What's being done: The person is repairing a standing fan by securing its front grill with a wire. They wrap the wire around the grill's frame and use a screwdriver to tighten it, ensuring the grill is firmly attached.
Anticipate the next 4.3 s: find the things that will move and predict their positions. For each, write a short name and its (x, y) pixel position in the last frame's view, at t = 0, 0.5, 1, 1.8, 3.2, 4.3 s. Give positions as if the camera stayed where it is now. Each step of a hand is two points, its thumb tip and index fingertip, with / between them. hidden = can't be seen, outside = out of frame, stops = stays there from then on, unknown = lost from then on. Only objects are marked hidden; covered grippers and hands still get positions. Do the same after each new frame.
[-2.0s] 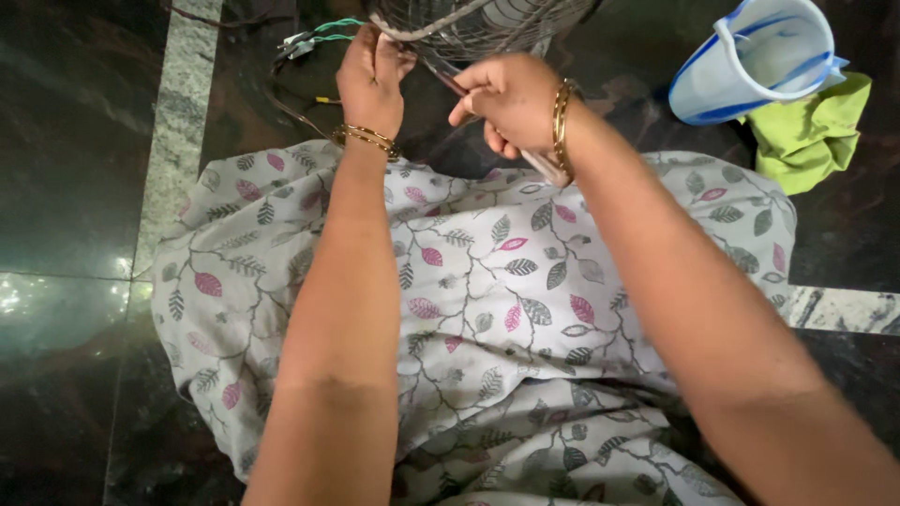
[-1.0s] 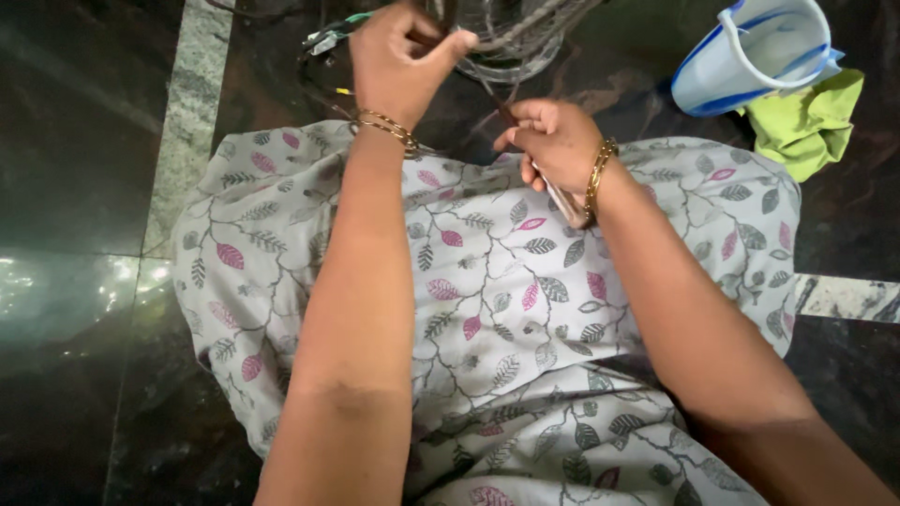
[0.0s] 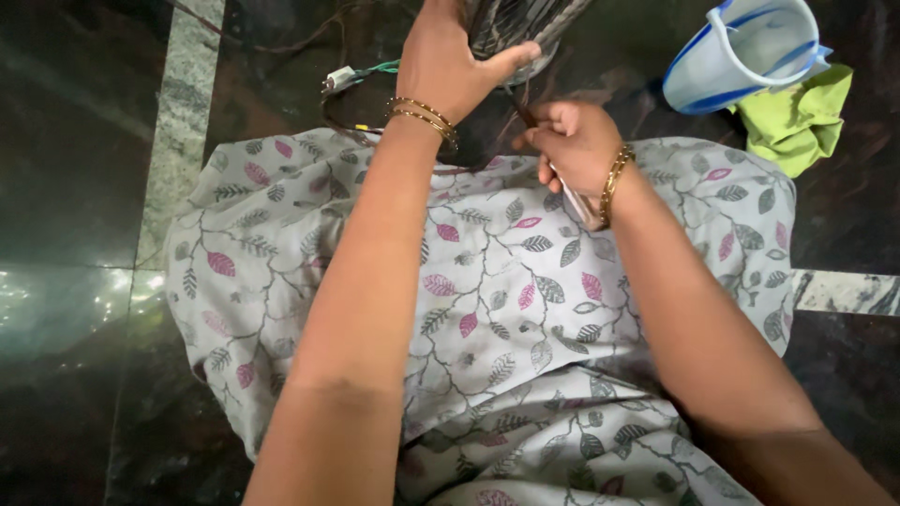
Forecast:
standing fan with wire grill: (523, 21) outside outside (536, 3) (540, 0) outside
long screwdriver with pale handle: (551, 157) (538, 108) (546, 126) (568, 132) (581, 105) (550, 122)
left hand: (532, 49)/outside outside (527, 10)/outside (489, 64)/(498, 26) (507, 79)/(503, 35) (482, 87)/(492, 33)
right hand: (533, 135)/(522, 122) (509, 75)/(503, 67) (531, 100)/(517, 93) (553, 106)/(539, 101) (554, 94)/(550, 90) (526, 103)/(525, 104)

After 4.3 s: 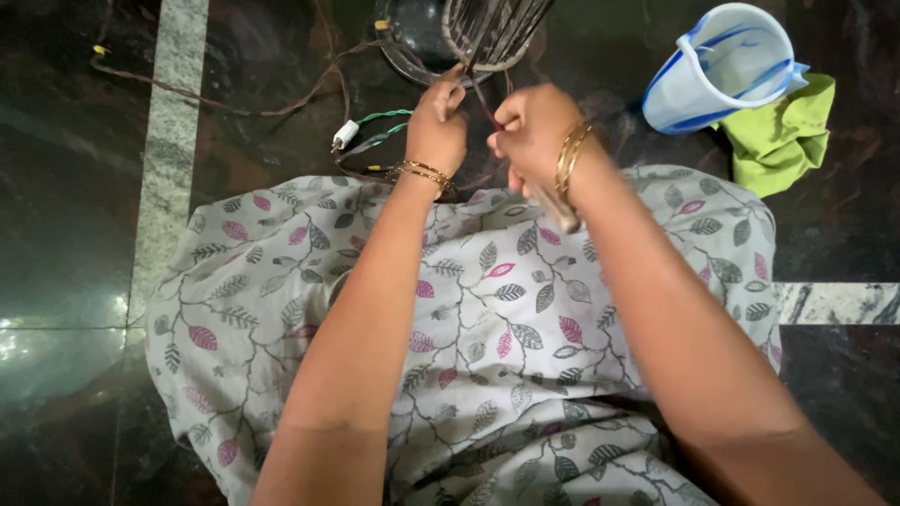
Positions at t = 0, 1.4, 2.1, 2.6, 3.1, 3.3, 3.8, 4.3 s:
standing fan with wire grill: (492, 25) (496, 16) outside outside outside outside outside outside
long screwdriver with pale handle: (519, 157) (536, 72) (491, 111) (551, 86) (570, 79) (589, 84) (586, 65) (576, 105)
left hand: (455, 119)/(460, 67) (465, 109)/(453, 64) (472, 66)/(435, 18) (490, 62)/(444, 22) (484, 54)/(437, 15) (477, 55)/(431, 19) (467, 55)/(430, 17) (463, 56)/(427, 16)
right hand: (493, 141)/(494, 141) (517, 61)/(505, 68) (468, 105)/(471, 93) (531, 65)/(514, 81) (563, 64)/(542, 73) (605, 62)/(586, 69) (598, 35)/(571, 50) (596, 90)/(577, 94)

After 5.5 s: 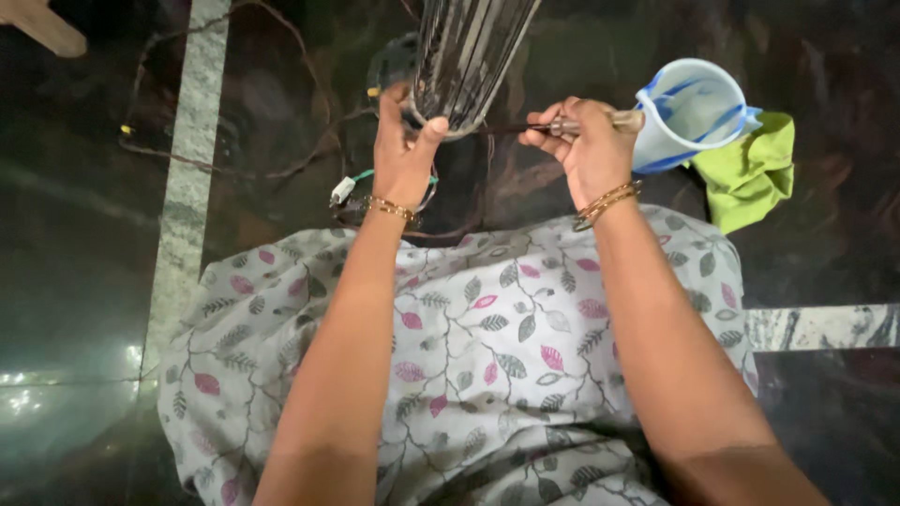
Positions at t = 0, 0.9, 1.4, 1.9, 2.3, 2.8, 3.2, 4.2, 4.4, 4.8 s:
standing fan with wire grill: (470, 53) (471, 60) (473, 64) (480, 57) (479, 55) (477, 51) (451, 50) (480, 63) (491, 62) (502, 67)
long screwdriver with pale handle: (560, 126) (565, 71) (554, 106) (527, 144) (483, 255) (509, 262) (481, 216) hidden hidden hidden
left hand: (445, 121)/(411, 91) (444, 129)/(416, 86) (451, 132)/(416, 89) (456, 133)/(421, 92) (453, 131)/(421, 90) (444, 130)/(414, 94) (359, 112)/(358, 90) (438, 150)/(421, 122) (439, 148)/(424, 123) (460, 161)/(428, 129)
right hand: (576, 103)/(560, 116) (590, 41)/(572, 54) (571, 84)/(556, 96) (501, 130)/(490, 152) (456, 225)/(464, 232) (471, 242)/(482, 245) (485, 219)/(471, 206) (458, 156)/(449, 151) (457, 155)/(453, 155) (464, 158)/(453, 151)

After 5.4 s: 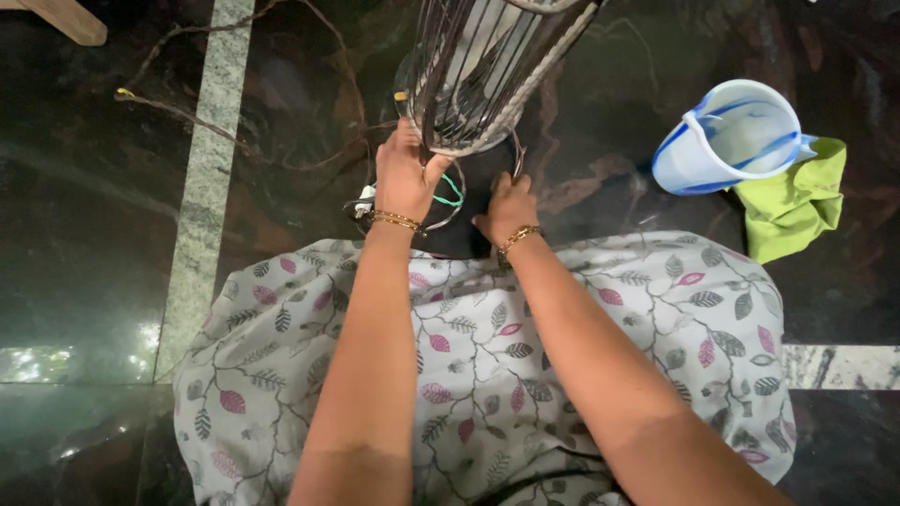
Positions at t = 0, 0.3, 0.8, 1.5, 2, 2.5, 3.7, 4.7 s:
standing fan with wire grill: (492, 63) (485, 59) (499, 55) (484, 39) (504, 25) (516, 23) (525, 20) (515, 33)
left hand: (458, 152)/(429, 126) (450, 150)/(428, 124) (444, 159)/(424, 138) (459, 148)/(356, 115) (373, 110)/(338, 106) (362, 107)/(318, 95) (402, 127)/(329, 92) (397, 135)/(338, 110)
right hand: (476, 220)/(504, 176) (467, 184)/(480, 159) (478, 159)/(494, 137) (452, 191)/(456, 139) (539, 120)/(572, 81) (532, 129)/(556, 92) (506, 131)/(513, 127) (489, 180)/(491, 176)

